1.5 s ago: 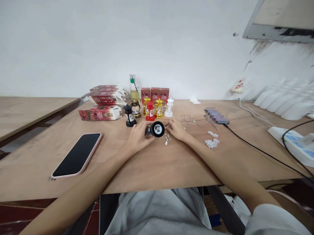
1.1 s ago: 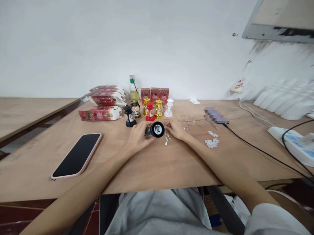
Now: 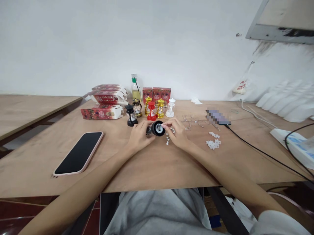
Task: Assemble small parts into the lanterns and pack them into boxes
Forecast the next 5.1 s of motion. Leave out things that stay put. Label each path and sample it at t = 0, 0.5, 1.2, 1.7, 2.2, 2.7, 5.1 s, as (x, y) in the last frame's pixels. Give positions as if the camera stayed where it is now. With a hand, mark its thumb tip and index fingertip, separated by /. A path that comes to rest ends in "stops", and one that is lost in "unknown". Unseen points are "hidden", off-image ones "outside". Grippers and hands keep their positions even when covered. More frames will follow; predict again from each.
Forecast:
left hand: (152, 136)/(154, 124) (152, 135)/(154, 124) (152, 135)/(154, 125) (152, 136)/(154, 125) (152, 136)/(155, 125) (152, 136)/(155, 125) (155, 132)/(148, 122)

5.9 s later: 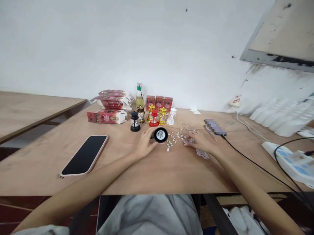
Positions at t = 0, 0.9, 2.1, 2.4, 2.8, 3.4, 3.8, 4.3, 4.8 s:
white round battery cover: (186, 142) (162, 135) (164, 137) (164, 137) (166, 140) hidden hidden hidden hidden
right hand: (184, 143)/(186, 142) (165, 139)/(163, 139) (167, 140)/(162, 140) (166, 139)/(166, 132) (165, 142)/(164, 134) (167, 139)/(162, 137) (167, 142)/(164, 137) stops

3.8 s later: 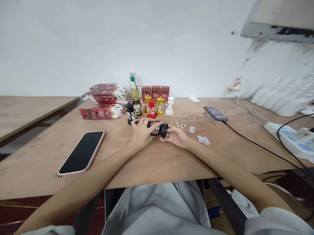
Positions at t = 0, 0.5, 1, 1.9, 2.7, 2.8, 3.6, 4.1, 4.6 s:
black lantern with clear globe: (158, 129) (157, 128) (158, 129) (157, 128) (158, 128) (158, 128) (149, 121) (148, 122) (145, 120)
white round battery cover: hidden hidden hidden hidden (166, 128) (166, 128) (149, 116) (148, 119) (146, 117)
thin wire lantern handle: hidden hidden hidden hidden hidden hidden (175, 124) (155, 137) (158, 137)
left hand: (157, 131)/(161, 122) (157, 131)/(160, 122) (157, 132)/(160, 123) (156, 132)/(160, 122) (156, 132)/(160, 122) (156, 132)/(159, 122) (157, 126)/(149, 116) (157, 126)/(149, 117) (155, 124)/(146, 114)
right hand: (166, 132)/(162, 128) (166, 129)/(162, 126) (166, 131)/(164, 127) (166, 128)/(163, 126) (180, 130)/(174, 124) (180, 130)/(174, 124) (176, 121)/(180, 121) (161, 141)/(160, 139) (167, 144)/(169, 140)

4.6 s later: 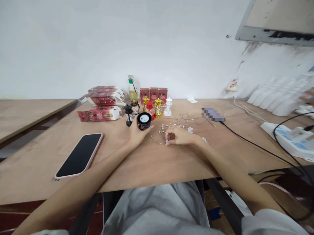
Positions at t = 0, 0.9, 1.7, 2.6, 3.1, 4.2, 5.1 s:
black lantern with clear globe: (144, 121) (145, 122) (153, 128) (155, 130) (156, 131) (156, 132) (157, 134)
white round battery cover: (144, 118) (146, 120) (156, 128) (159, 130) (161, 130) hidden hidden
left hand: (153, 126)/(144, 116) (154, 126)/(145, 118) (153, 132)/(154, 123) (153, 133)/(156, 124) (153, 134)/(157, 125) (154, 134)/(159, 125) (155, 134)/(161, 128)
right hand: (165, 145)/(167, 141) (164, 142)/(167, 139) (166, 125)/(167, 125) (167, 128)/(166, 127) (166, 129)/(166, 129) (163, 134)/(167, 131) (163, 133)/(168, 133)

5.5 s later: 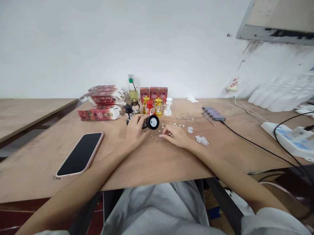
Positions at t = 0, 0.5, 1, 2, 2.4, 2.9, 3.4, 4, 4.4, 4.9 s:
black lantern with clear globe: (150, 123) (142, 119) (141, 121) (143, 122) (143, 122) (144, 123) (149, 125) stops
white round battery cover: (154, 122) (138, 114) hidden hidden hidden hidden hidden hidden hidden hidden
thin wire lantern handle: (156, 138) (156, 138) (152, 139) (149, 145) (150, 145) (152, 143) (163, 129) stops
left hand: (151, 126)/(150, 117) (151, 122)/(139, 109) (144, 117)/(136, 114) (146, 119)/(139, 114) (147, 119)/(139, 114) (147, 120)/(140, 116) (150, 121)/(149, 120) stops
right hand: (160, 136)/(164, 135) (158, 141)/(156, 138) (158, 150)/(153, 146) (156, 156)/(150, 145) (155, 154)/(158, 147) (153, 153)/(155, 140) (157, 136)/(161, 122) stops

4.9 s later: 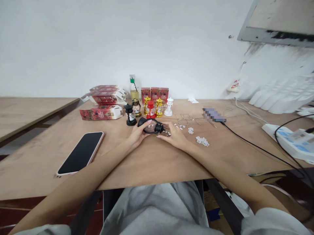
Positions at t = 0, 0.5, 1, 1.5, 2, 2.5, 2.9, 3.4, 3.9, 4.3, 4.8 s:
black lantern with clear globe: (151, 126) (150, 125) (153, 126) (157, 127) (155, 125) (154, 123) (159, 118) stops
red printed carton with white flaps: (101, 114) (101, 114) (101, 114) (101, 114) (101, 114) (101, 114) (101, 114) (100, 113) (95, 116) (130, 119) (136, 132)
left hand: (152, 121)/(152, 120) (149, 119)/(150, 120) (153, 123)/(147, 121) (161, 133)/(156, 126) (154, 132)/(151, 123) (150, 134)/(153, 124) (140, 123)/(146, 118) (115, 118)/(112, 106) (114, 112)/(110, 110) (139, 121)/(130, 115) (151, 133)/(148, 125)
right hand: (158, 137)/(161, 123) (158, 136)/(161, 124) (163, 133)/(164, 123) (168, 133)/(159, 125) (161, 140)/(150, 132) (157, 146)/(148, 140) (154, 147)/(151, 134) (154, 147)/(151, 138) (155, 147)/(150, 136) (157, 143)/(153, 128) (160, 136)/(158, 132)

